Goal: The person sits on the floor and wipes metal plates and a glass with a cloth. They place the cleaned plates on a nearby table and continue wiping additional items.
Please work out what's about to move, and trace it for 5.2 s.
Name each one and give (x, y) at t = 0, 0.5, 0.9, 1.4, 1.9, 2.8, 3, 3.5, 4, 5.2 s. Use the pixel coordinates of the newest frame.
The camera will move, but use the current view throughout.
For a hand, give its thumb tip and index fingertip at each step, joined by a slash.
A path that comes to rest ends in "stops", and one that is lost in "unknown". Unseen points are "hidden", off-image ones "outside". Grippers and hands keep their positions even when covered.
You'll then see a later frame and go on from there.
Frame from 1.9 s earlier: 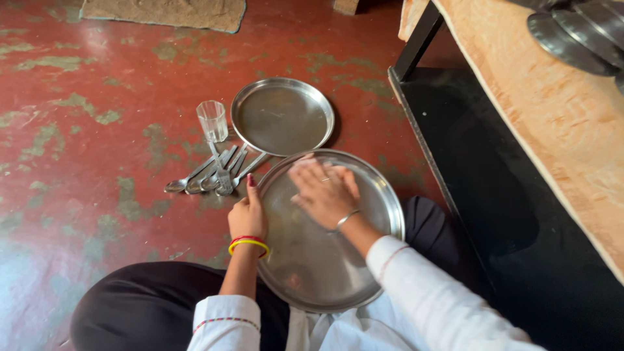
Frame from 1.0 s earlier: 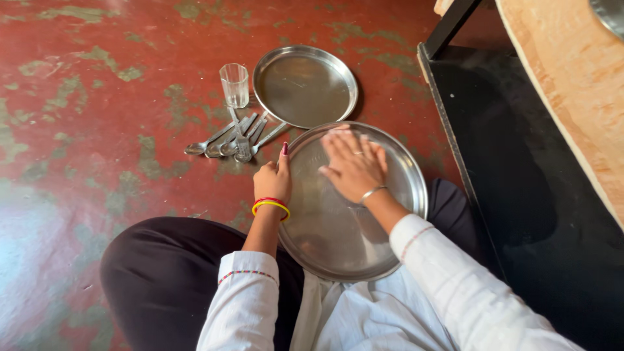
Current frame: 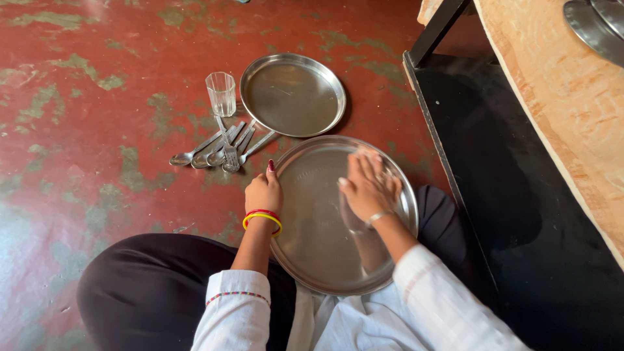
large round steel plate: (341, 214) (341, 210) (345, 211) (343, 211) (339, 206) (347, 202) (346, 204) (348, 201) (353, 206) (346, 205)
small orange-white wiping cloth: (375, 164) (348, 160) (334, 230) (352, 224) (366, 233) (324, 207) (331, 171) (368, 153) (333, 218) (357, 159)
left hand: (269, 166)/(273, 183) (268, 161)/(274, 179) (269, 162)/(273, 181) (270, 163)/(272, 180) (237, 191)/(255, 194) (245, 181)/(271, 176) (247, 180)/(271, 177) (251, 177)/(274, 175) (253, 181)/(279, 180) (253, 180)/(272, 178)
right hand: (341, 182)/(353, 155) (309, 177)/(322, 146) (316, 266)/(298, 239) (335, 249)/(325, 220) (327, 259)/(321, 224) (292, 226)/(280, 201) (297, 191)/(292, 163) (334, 167)/(343, 141) (303, 246)/(291, 222) (317, 182)/(317, 152)

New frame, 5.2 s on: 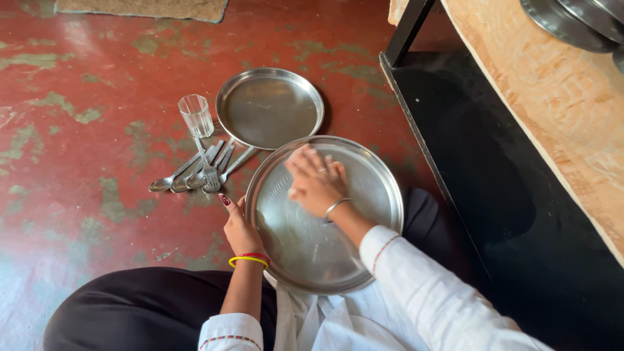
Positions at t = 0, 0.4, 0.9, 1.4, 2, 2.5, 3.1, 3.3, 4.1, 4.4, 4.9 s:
small orange-white wiping cloth: (331, 167) (377, 185) (300, 206) (345, 168) (310, 215) (373, 170) (315, 188) (344, 161) (320, 158) (374, 175) (301, 188)
left hand: (225, 200)/(249, 195) (228, 197)/(250, 197) (231, 196)/(251, 196) (231, 197)/(249, 195) (235, 199)/(252, 196) (235, 196)/(253, 194) (237, 198)/(251, 197) (234, 198)/(249, 197) (236, 195)/(249, 199) stops
right hand: (293, 194)/(291, 164) (339, 200)/(353, 170) (265, 231)/(257, 202) (314, 195)/(310, 166) (271, 245)/(259, 215) (334, 182)/(354, 151) (272, 206)/(273, 174) (305, 174)/(318, 142) (283, 176)/(284, 143) (338, 178)/(362, 148) (265, 209)/(265, 177)

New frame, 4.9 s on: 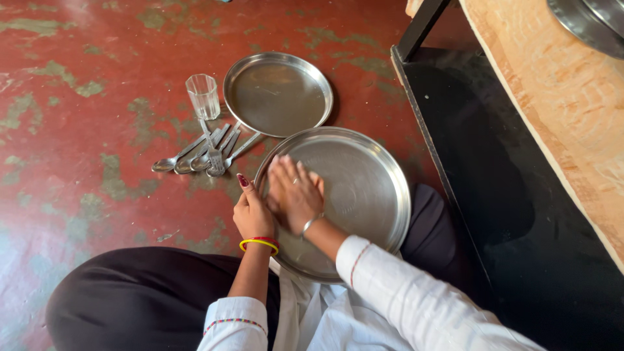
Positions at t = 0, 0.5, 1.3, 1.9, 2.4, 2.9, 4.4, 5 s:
large round steel plate: (331, 205) (329, 206) (332, 215) (341, 220) (346, 211) (336, 206) (282, 189) (302, 198)
small orange-white wiping cloth: (311, 178) (331, 159) (342, 261) (397, 258) (414, 185) (381, 128) (268, 200) (317, 119)
left hand: (243, 179)/(257, 187) (239, 181)/(252, 185) (250, 197)/(249, 193) (270, 210)/(264, 186) (294, 184)/(286, 176) (342, 190)/(331, 167) (220, 148)/(238, 161) (258, 165)/(258, 188)
right hand: (273, 198)/(275, 165) (291, 177)/(300, 145) (315, 299)/(296, 275) (384, 287)/(371, 292) (398, 210)/(384, 192) (368, 139)/(360, 136) (265, 238)/(261, 208) (324, 122)/(312, 113)

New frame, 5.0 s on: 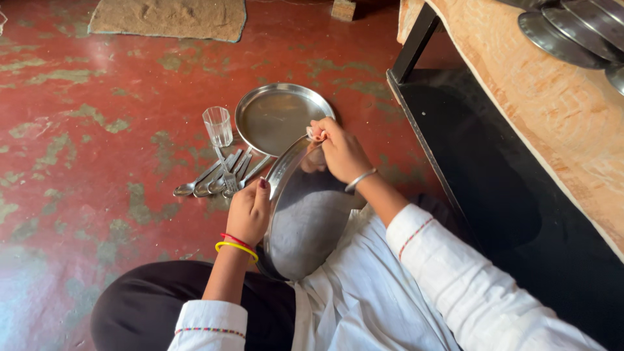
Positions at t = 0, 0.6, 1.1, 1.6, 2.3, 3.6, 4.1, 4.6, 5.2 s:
large round steel plate: (305, 207) (301, 206) (317, 202) (319, 216) (303, 214) (317, 209) (305, 205) (299, 207) (279, 205)
small orange-white wiping cloth: (316, 134) (343, 141) (363, 144) (319, 148) (285, 157) (320, 142) (319, 136) (310, 137) (263, 159)
left hand: (264, 178)/(265, 199) (268, 196)/(253, 211) (278, 194)/(264, 206) (296, 150)/(290, 171) (264, 157)/(268, 173) (285, 148)/(284, 169) (259, 154)/(263, 172) (243, 160)/(250, 177) (216, 172)/(222, 178)
right hand: (322, 136)/(311, 128) (347, 157)/(341, 138) (362, 161)/(363, 144) (330, 161)/(323, 143) (300, 164)/(288, 154) (330, 153)/(324, 140) (327, 151)/(323, 136) (317, 155)/(316, 136) (259, 193)/(263, 162)

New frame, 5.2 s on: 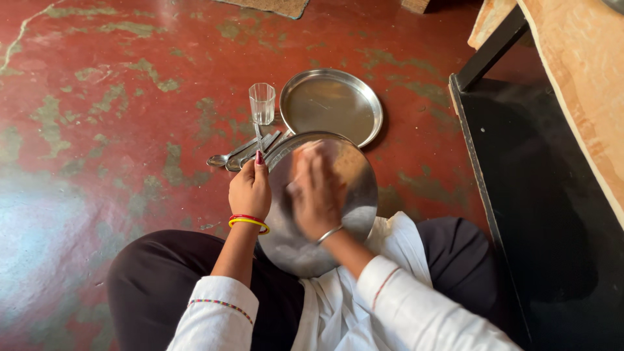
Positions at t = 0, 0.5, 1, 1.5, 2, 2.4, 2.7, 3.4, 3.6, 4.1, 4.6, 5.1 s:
small orange-white wiping cloth: (308, 155) (370, 174) (304, 186) (315, 227) (360, 169) (328, 226) (335, 196) (364, 182) (320, 224) (343, 163) (290, 235) (361, 184)
left hand: (260, 159)/(264, 165) (258, 159)/(261, 166) (259, 163)/(263, 171) (256, 163)/(260, 176) (259, 163)/(262, 176) (260, 168)/(263, 178) (260, 168)/(263, 179) (260, 166)/(264, 181) (260, 165)/(263, 181) (263, 163)/(265, 178) stops
right hand: (298, 188)/(308, 158) (347, 186)/(363, 164) (297, 221)/(299, 190) (305, 253)/(294, 226) (350, 192)/(355, 164) (316, 243)/(296, 223) (343, 214)/(332, 201) (365, 195)/(358, 181) (330, 236)/(319, 228) (349, 180)/(342, 166) (303, 244)/(292, 236) (360, 193)/(356, 179)

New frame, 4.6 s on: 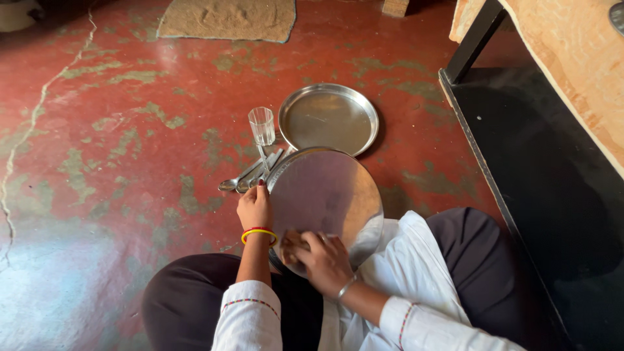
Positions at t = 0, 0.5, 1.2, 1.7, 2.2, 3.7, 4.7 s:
large round steel plate: (322, 213) (322, 218) (325, 216) (324, 216) (323, 215) (329, 216) (340, 207)
small orange-white wiping cloth: (294, 244) (356, 186) (314, 165) (331, 223) (320, 156) (288, 172) (302, 160)
left hand: (260, 183)/(265, 194) (262, 183)/(265, 192) (265, 185)/(271, 199) (265, 186)/(272, 194) (261, 184)/(270, 193) (260, 183)/(273, 193) (285, 171)/(288, 177)
right hand: (308, 251)/(296, 245) (357, 194)/(351, 182) (319, 175)/(314, 169) (337, 237)/(327, 220) (327, 167)/(316, 151) (293, 182)/(286, 180) (314, 176)/(305, 164)

